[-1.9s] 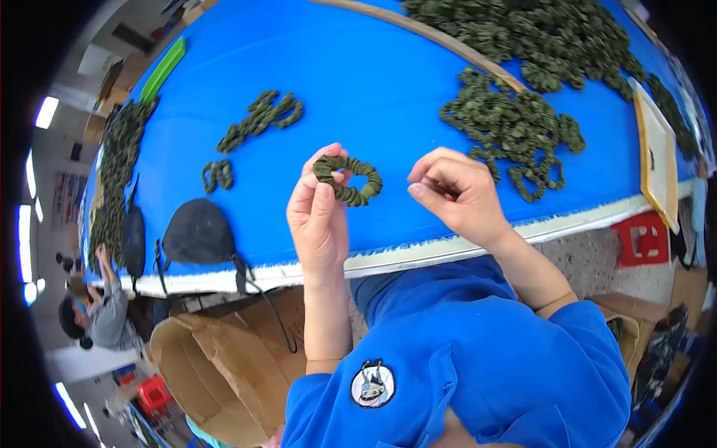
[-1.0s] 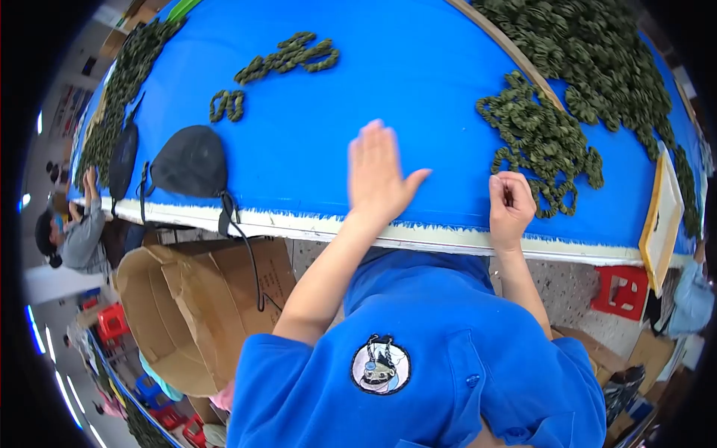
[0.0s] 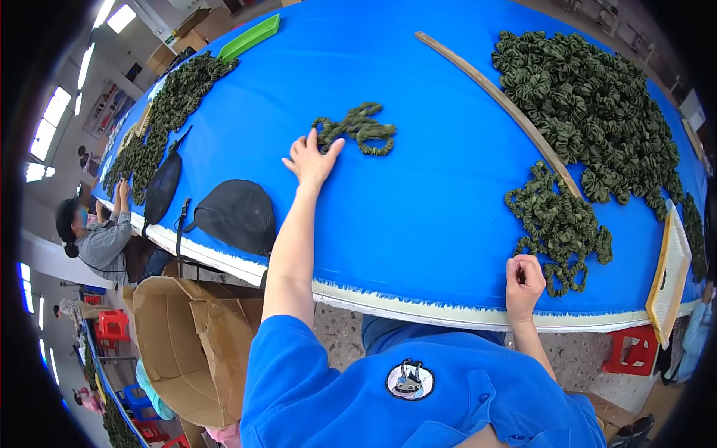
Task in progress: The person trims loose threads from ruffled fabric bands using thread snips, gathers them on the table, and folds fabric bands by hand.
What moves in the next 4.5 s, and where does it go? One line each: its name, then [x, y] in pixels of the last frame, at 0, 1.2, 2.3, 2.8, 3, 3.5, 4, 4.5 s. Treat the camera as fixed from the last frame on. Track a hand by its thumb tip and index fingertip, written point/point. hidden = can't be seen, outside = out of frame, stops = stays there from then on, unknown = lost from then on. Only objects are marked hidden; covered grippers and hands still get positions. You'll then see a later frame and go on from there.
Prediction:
thread snips: [521, 274] [522, 278] hidden [520, 278] [519, 277] [518, 279] [546, 250] [580, 226]
black mesh pouch with straps: [236, 215] [236, 215] [236, 215] [240, 213] [249, 207] [259, 210] stops
green ruffled fabric band: hidden hidden [398, 206] [398, 206] [398, 206] [392, 211] [487, 235] [404, 189]
left hand: [338, 143]/[305, 133] [428, 284]/[398, 245] [301, 218]/[264, 211] [239, 213]/[216, 210] [247, 197]/[226, 186] [372, 233]/[372, 225] [477, 253]/[483, 232] [412, 215]/[420, 194]

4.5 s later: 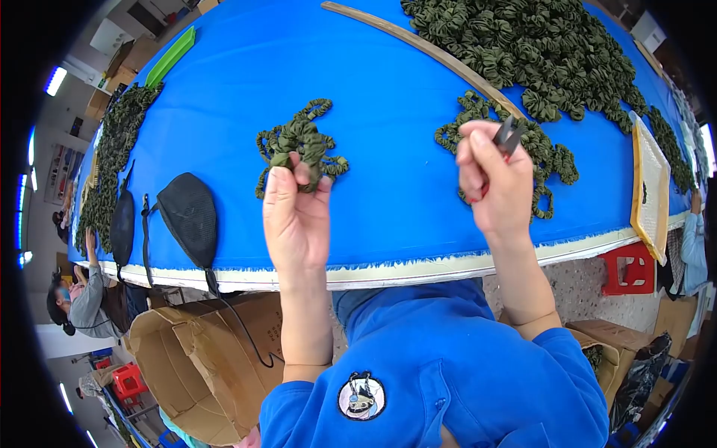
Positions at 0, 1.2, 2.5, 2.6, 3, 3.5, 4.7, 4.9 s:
thread snips: [506, 137] [441, 170] [401, 180] [398, 179] [434, 158] [392, 266] [406, 203] [401, 202]
green ruffled fabric band: [300, 155] [393, 197] [384, 191] [384, 191] [400, 197] [380, 194] [387, 215] [387, 214]
left hand: [298, 177]/[304, 153] [376, 203]/[376, 186] [365, 190]/[370, 175] [365, 189]/[371, 174] [377, 194]/[377, 184] [382, 200]/[389, 192] [387, 222]/[398, 217] [386, 221]/[398, 214]
right hand: [464, 150]/[459, 130] [406, 181]/[402, 167] [394, 188]/[401, 168] [397, 189]/[403, 170] [420, 162]/[413, 151] [388, 227]/[384, 227] [400, 218]/[404, 206] [400, 216]/[405, 207]

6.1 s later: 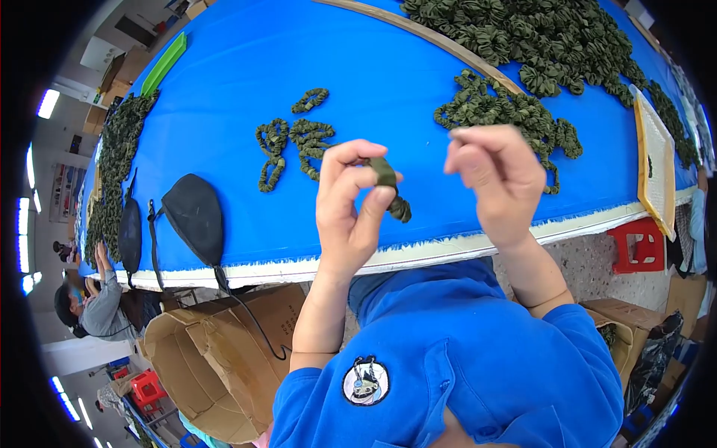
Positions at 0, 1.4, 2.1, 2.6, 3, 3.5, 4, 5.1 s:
thread snips: [460, 143] [470, 162] [437, 161] [405, 170] [408, 166] [466, 126] hidden [425, 168]
green ruffled fabric band: hidden [389, 168] [386, 157] [392, 155] [392, 156] [391, 158] [352, 159] [385, 182]
left hand: [394, 186]/[395, 187] [371, 185]/[360, 169] [354, 169]/[364, 156] [365, 178]/[373, 160] unknown
right hand: [453, 160]/[450, 135] [419, 174]/[419, 143] [413, 172]/[421, 141] [401, 185]/[410, 156] [408, 175]/[416, 153] [440, 152]/[448, 128] [432, 234]/[432, 229] [404, 197]/[408, 164]

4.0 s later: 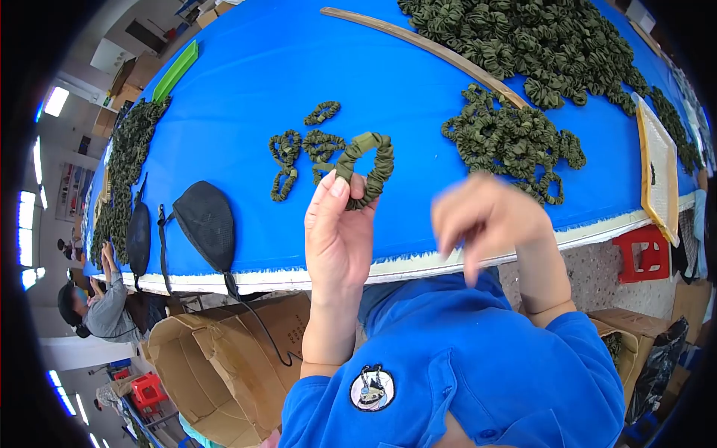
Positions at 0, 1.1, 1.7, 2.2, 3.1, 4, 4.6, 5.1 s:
thread snips: hidden [435, 179] [420, 189] [456, 209] [564, 127] [444, 159] [428, 161] [411, 177]
green ruffled fabric band: [365, 170] [396, 193] [399, 196] [421, 189] hidden hidden hidden hidden
green ruffled fabric band: [323, 175] [323, 175] [323, 175] [323, 175] [329, 173] [389, 182] [391, 194] [393, 194]
left hand: [340, 185]/[346, 173] [378, 199]/[388, 182] [388, 203]/[400, 182] [388, 198]/[393, 179] [328, 191]/[311, 177] [376, 189]/[356, 169] [379, 188]/[386, 171] [387, 193]/[392, 178]
right hand: [441, 242]/[441, 237] [415, 206]/[418, 175] [414, 202]/[420, 182] [427, 197]/[430, 169] [541, 117]/[549, 110] [415, 171]/[409, 152] [406, 182]/[406, 163] [408, 196]/[412, 172]

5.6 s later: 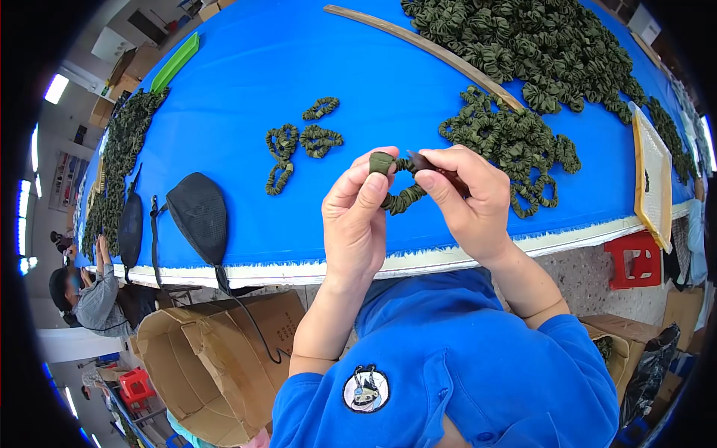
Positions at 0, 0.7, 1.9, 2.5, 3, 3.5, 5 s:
thread snips: [425, 165] [442, 142] [407, 183] [435, 195] [459, 165] [517, 114] [453, 136]
green ruffled fabric band: [398, 183] [413, 171] [394, 201] [400, 188] [423, 163] [480, 119] hidden
green ruffled fabric band: [323, 139] [323, 139] [323, 139] [323, 139] [323, 139] [323, 139] [411, 161]
left hand: [374, 178]/[386, 164] [390, 186]/[395, 178] [383, 198]/[394, 186] [384, 193]/[383, 171] [409, 190]/[391, 157] [362, 158]/[357, 136] [380, 172]/[383, 150]
right hand: [415, 183]/[420, 167] [423, 161]/[420, 157] [401, 201]/[404, 174] [408, 201]/[414, 176] [434, 165]/[437, 151] [493, 112]/[497, 104] [422, 153]/[415, 129]

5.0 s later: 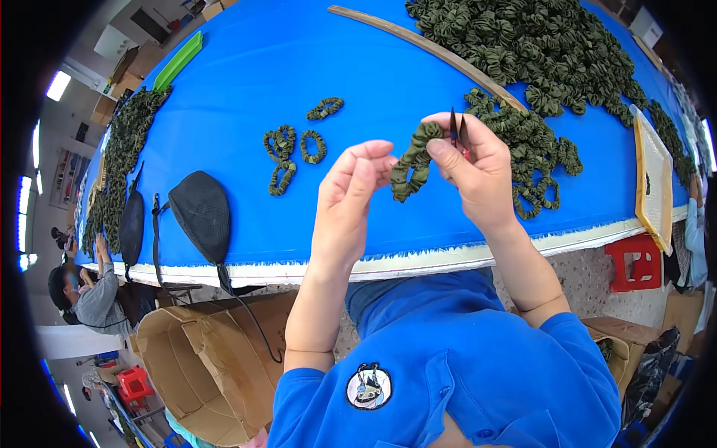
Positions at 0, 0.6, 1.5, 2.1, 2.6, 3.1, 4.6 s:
thread snips: [459, 137] [457, 133] [422, 169] [414, 172] [453, 150] [478, 119] [409, 192]
green ruffled fabric band: [416, 161] [412, 164] [387, 163] [388, 160] [396, 164] [410, 174] [402, 211]
left hand: [387, 171]/[390, 150] [397, 190]/[399, 164] [406, 191]/[390, 169] [401, 194]/[392, 171] [408, 194]/[383, 171] [395, 199]/[367, 179] [392, 207]/[397, 199]
right hand: [429, 153]/[423, 129] [434, 146]/[429, 130] [419, 181]/[420, 151] [413, 187]/[413, 164] [436, 159]/[428, 138] [453, 127]/[440, 123] [410, 207]/[413, 181]

